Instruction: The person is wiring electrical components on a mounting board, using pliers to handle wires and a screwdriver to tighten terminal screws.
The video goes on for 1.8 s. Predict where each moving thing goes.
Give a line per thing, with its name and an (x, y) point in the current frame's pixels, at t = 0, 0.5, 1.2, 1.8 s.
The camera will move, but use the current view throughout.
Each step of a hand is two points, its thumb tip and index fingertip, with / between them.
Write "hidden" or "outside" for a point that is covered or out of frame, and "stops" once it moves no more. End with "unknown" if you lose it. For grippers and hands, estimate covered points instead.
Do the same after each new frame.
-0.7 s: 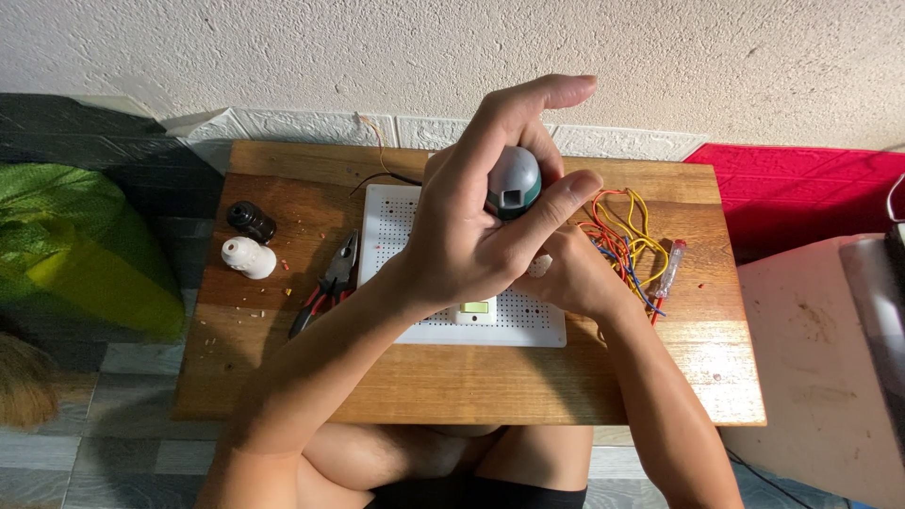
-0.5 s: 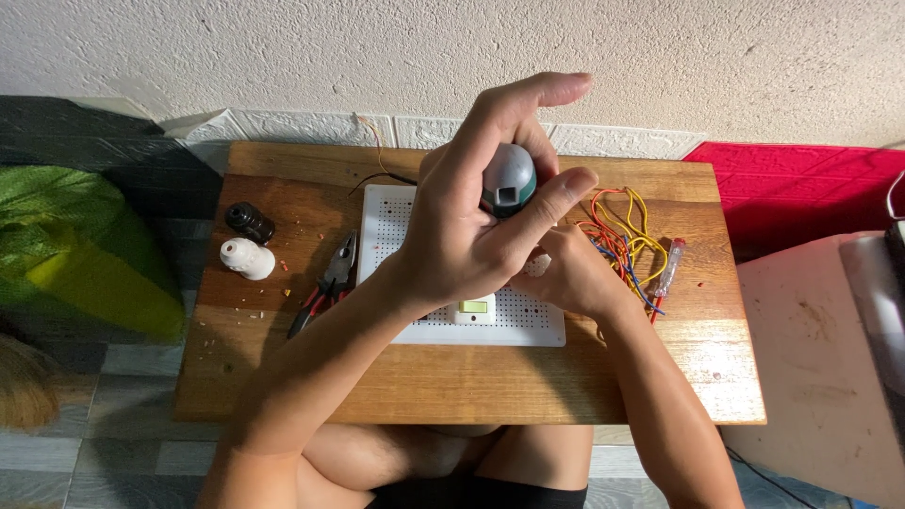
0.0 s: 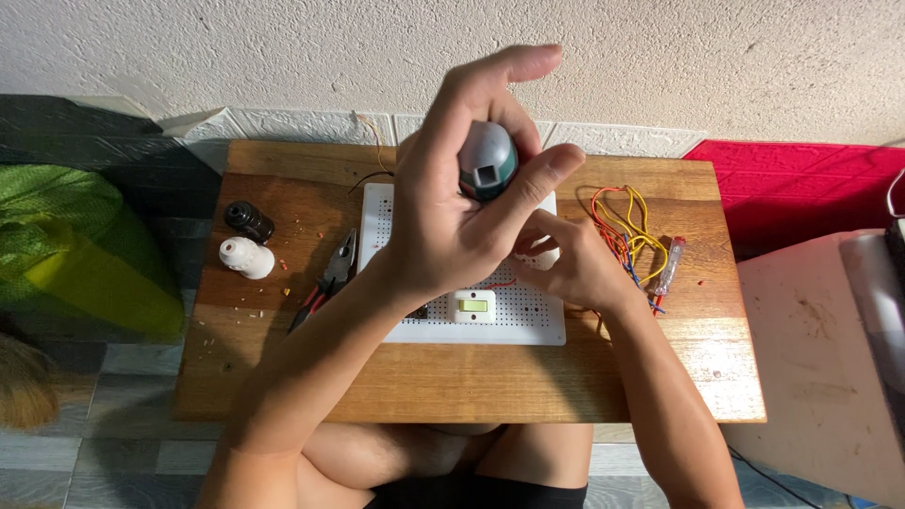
gray and teal electric screwdriver: (486, 160) (489, 158) (510, 171) (510, 172)
left hand: (571, 153)/(544, 63) (574, 149)/(547, 60) (592, 171)/(575, 84) (594, 171)/(580, 84)

